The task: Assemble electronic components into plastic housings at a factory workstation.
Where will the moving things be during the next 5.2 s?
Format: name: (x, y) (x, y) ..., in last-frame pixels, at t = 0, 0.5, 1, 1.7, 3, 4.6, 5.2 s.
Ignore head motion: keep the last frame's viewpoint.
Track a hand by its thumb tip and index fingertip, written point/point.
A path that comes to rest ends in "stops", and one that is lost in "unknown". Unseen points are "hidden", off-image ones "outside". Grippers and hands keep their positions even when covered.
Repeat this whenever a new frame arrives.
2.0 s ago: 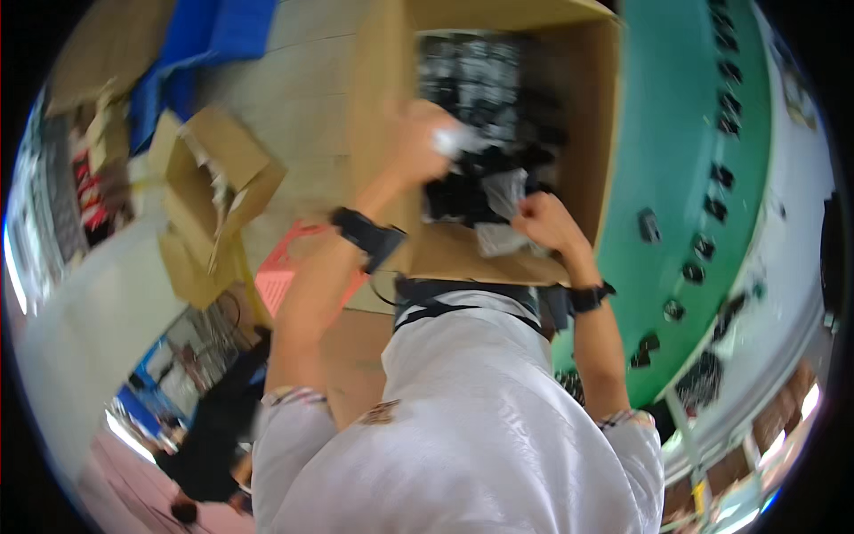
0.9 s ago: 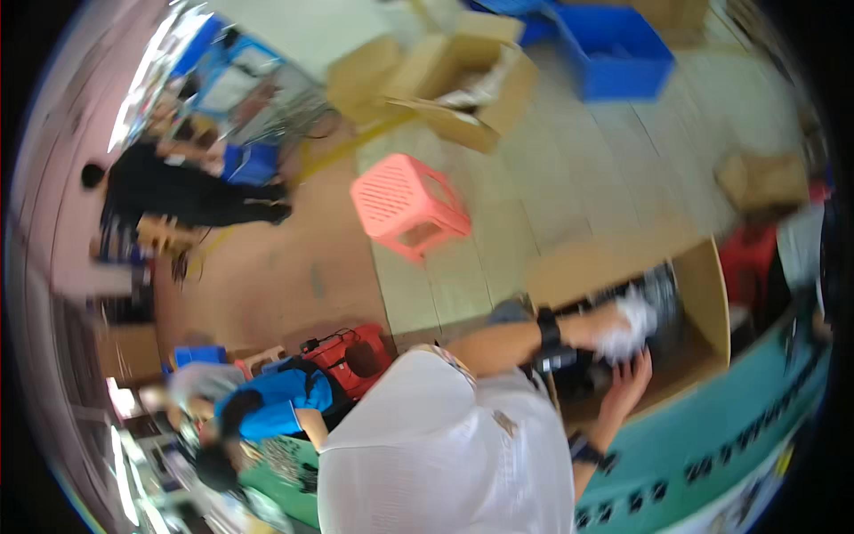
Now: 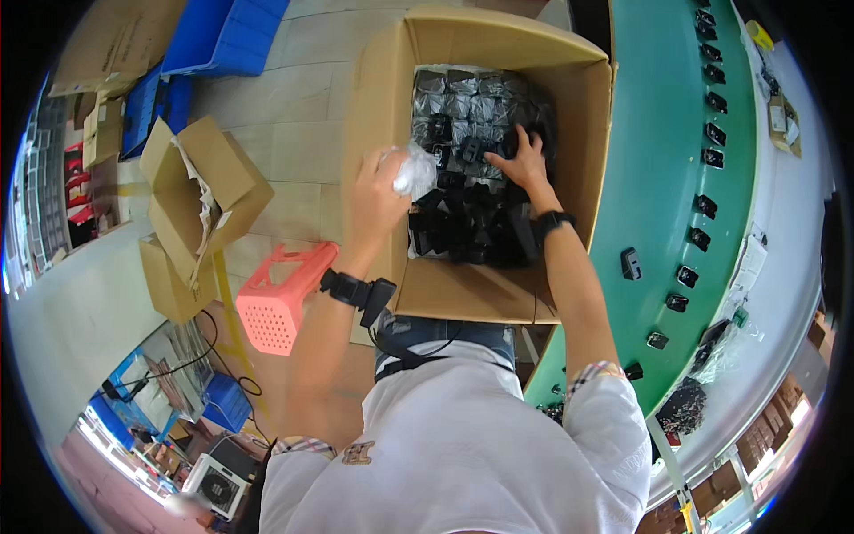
crumpled wad of clear plastic bags: (414, 172) (401, 86) (398, 83) (390, 84) (455, 227) (426, 145) (402, 102)
left hand: (401, 179)/(405, 155) (396, 100)/(397, 73) (394, 93)/(397, 69) (383, 96)/(383, 71) (454, 242)/(468, 222) (434, 169)/(435, 141) (399, 119)/(387, 88)
right hand: (492, 155)/(517, 126) (486, 233)/(497, 224) (506, 177)/(519, 144) (513, 211)/(522, 208) (476, 232)/(481, 243) (515, 178)/(513, 186) (514, 184)/(511, 185)

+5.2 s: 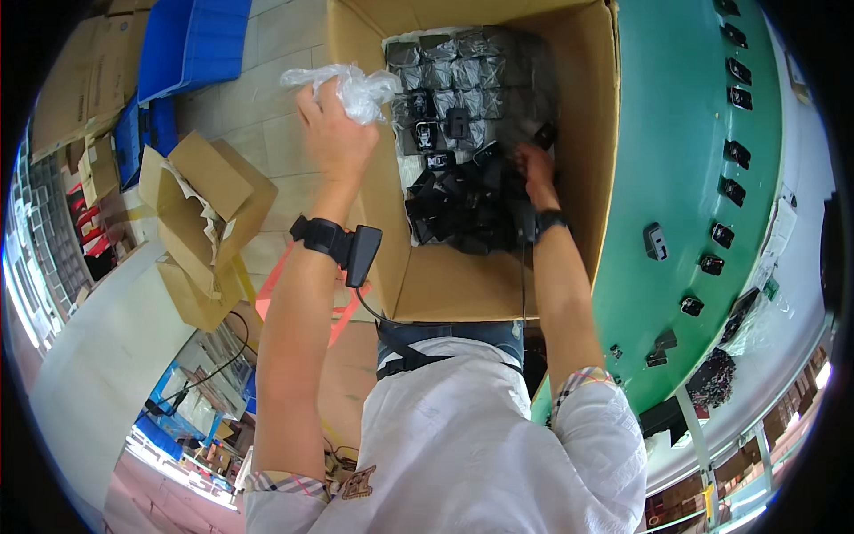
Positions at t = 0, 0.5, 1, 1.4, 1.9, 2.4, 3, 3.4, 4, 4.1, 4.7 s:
crumpled wad of clear plastic bags: (356, 92) (347, 97) (358, 92) (346, 98) (346, 97) (356, 96) (363, 90) (349, 99) (373, 97) (408, 139) (457, 239)
small bunch of clear plastic bags: hidden (446, 141) (463, 140) (529, 126) (420, 154) (481, 169) (416, 132) (397, 157) (476, 170) (458, 185) hidden
left hand: (358, 111)/(334, 81) (354, 116)/(326, 83) (360, 109)/(329, 82) (357, 110)/(326, 83) (356, 111)/(319, 86) (364, 108)/(330, 83) (365, 108)/(335, 80) (363, 112)/(331, 83) (371, 118)/(352, 90) (406, 161)/(400, 129) (481, 243)/(478, 206)
right hand: (513, 149)/(510, 150) (462, 142)/(469, 143) (468, 154)/(474, 159) (522, 154)/(516, 151) (435, 159)/(450, 156) (471, 195)/(471, 199) (408, 153)/(414, 158) (415, 174)/(415, 182) (493, 184)/(498, 183) (485, 196)/(492, 195) (465, 225)/(462, 214)

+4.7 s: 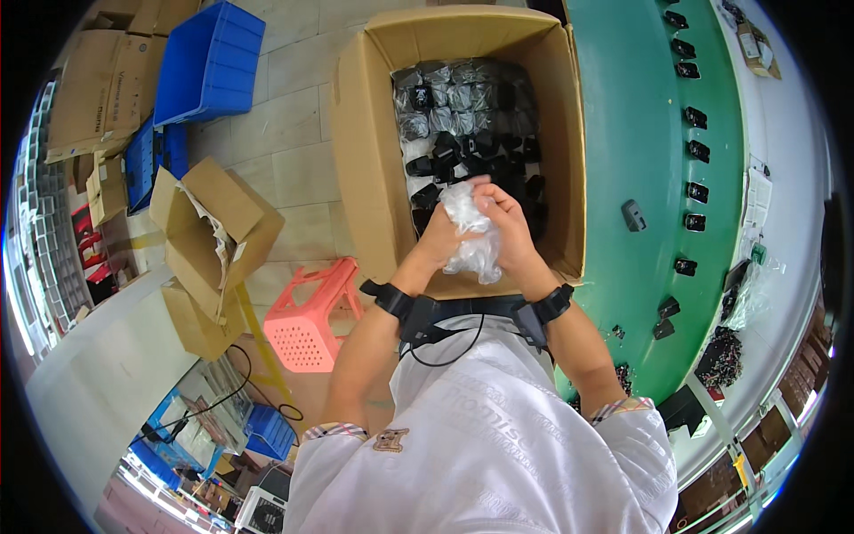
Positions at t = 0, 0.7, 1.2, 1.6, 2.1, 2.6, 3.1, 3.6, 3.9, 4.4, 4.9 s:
crumpled wad of clear plastic bags: (467, 220) (414, 170) (401, 98) (403, 100) (410, 100) (400, 98) (381, 100) (394, 98) (383, 100) (416, 82) (393, 94)
small bunch of clear plastic bags: hidden hidden (437, 129) (435, 132) (438, 128) (446, 136) (410, 126) (476, 118) (468, 130) (502, 113) (508, 121)
left hand: (487, 224)/(482, 195) (417, 166)/(413, 154) (393, 102)/(398, 87) (391, 101)/(394, 90) (396, 101)/(398, 90) (391, 102)/(395, 87) (378, 103)/(377, 86) (386, 103)/(387, 89) stops
right hand: (473, 205)/(470, 197) (440, 148)/(446, 139) (441, 133)/(439, 143) (454, 136)/(444, 145) (443, 128)/(435, 137) (445, 146)/(436, 148) (404, 143)/(403, 150) (481, 136)/(487, 136) (484, 149)/(486, 150) (469, 131)/(471, 138) (496, 137)/(499, 143)

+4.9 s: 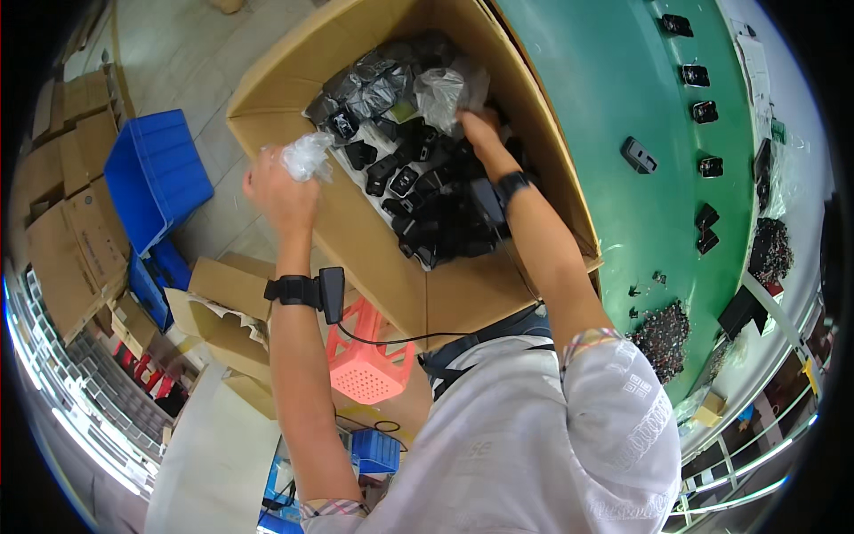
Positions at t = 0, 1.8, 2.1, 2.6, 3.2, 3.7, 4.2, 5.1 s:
crumpled wad of clear plastic bags: (306, 156) (306, 160) (355, 175) (470, 207) (344, 201) (349, 207) (349, 204) (350, 200)
small bunch of clear plastic bags: (448, 93) (442, 187) (472, 206) hidden hidden hidden hidden hidden
small bunch of clear plastic bags: hidden hidden hidden hidden hidden hidden (408, 79) (371, 94)
left hand: (299, 166)/(291, 153) (297, 174)/(289, 157) (363, 181)/(361, 150) (493, 246)/(483, 176) (349, 204)/(332, 195) stops
right hand: (445, 118)/(452, 120) (465, 171)/(473, 168) (504, 196)/(505, 193) (493, 190)/(482, 180) (466, 88)/(463, 87) (454, 86)/(455, 87) (414, 107)/(423, 107) (390, 111)/(392, 108)

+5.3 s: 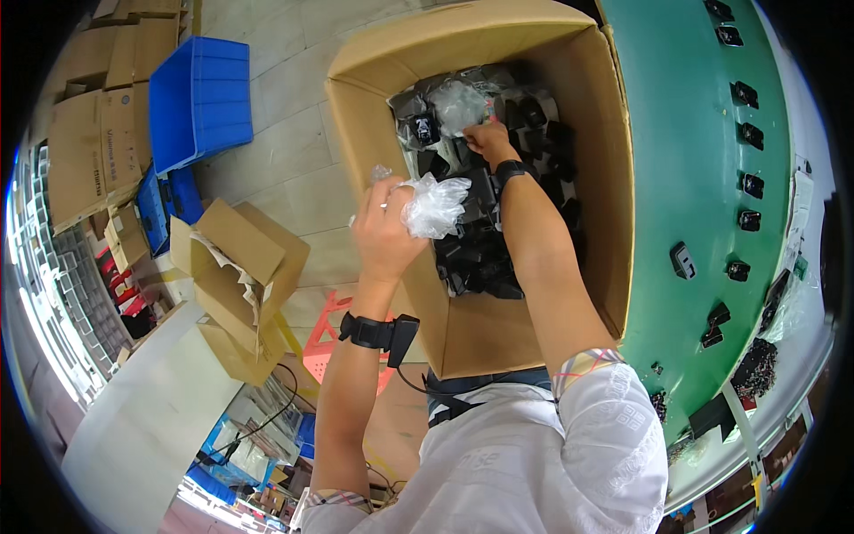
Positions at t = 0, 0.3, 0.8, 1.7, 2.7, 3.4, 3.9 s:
crumpled wad of clear plastic bags: (432, 206) (431, 208) (436, 200) (435, 199) (434, 202) (444, 207) (480, 243)
small bunch of clear plastic bags: (459, 105) (542, 107) (514, 139) (488, 128) (502, 110) (442, 142) hidden
left hand: (428, 204)/(413, 193) (422, 207)/(411, 195) (421, 203)/(415, 191) (426, 201)/(415, 190) (427, 202)/(415, 191) (432, 212)/(423, 198) (485, 259)/(493, 218)
right hand: (466, 129)/(470, 131) (527, 135)/(520, 129) (518, 160)/(509, 154) (511, 127)/(521, 129) (522, 129)/(527, 132) (475, 152)/(481, 149) (502, 234)/(486, 209)

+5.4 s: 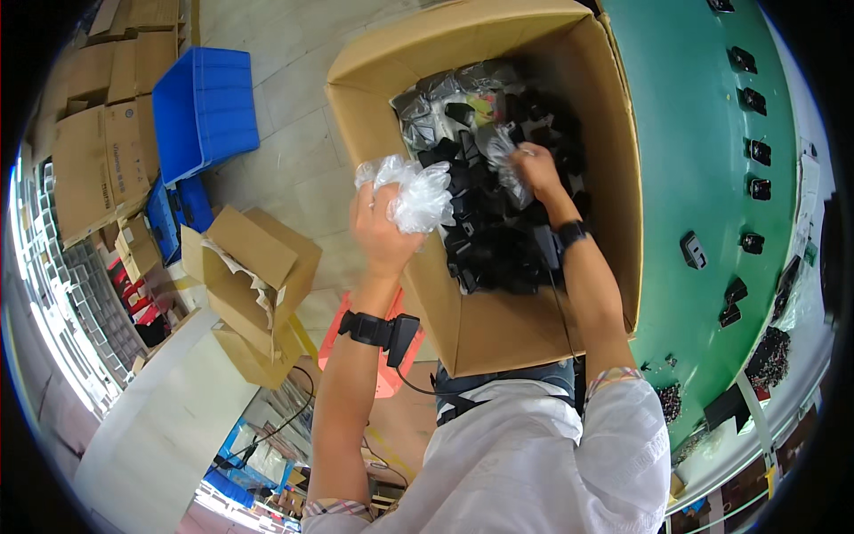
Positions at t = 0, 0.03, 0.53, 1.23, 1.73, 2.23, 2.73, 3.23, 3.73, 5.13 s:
small bunch of clear plastic bags: (507, 160) (510, 160) (417, 129) (474, 154) (420, 112) (467, 186) (484, 94) (483, 150) (467, 144) (512, 156)
right hand: (511, 155)/(509, 160) (524, 155)/(522, 161) (420, 147)/(435, 139) (476, 142)/(478, 147) (418, 124)/(431, 122) (477, 174)/(479, 176) (452, 94)/(455, 95) (497, 133)/(494, 138) (456, 126)/(464, 125) (522, 131)/(525, 135)

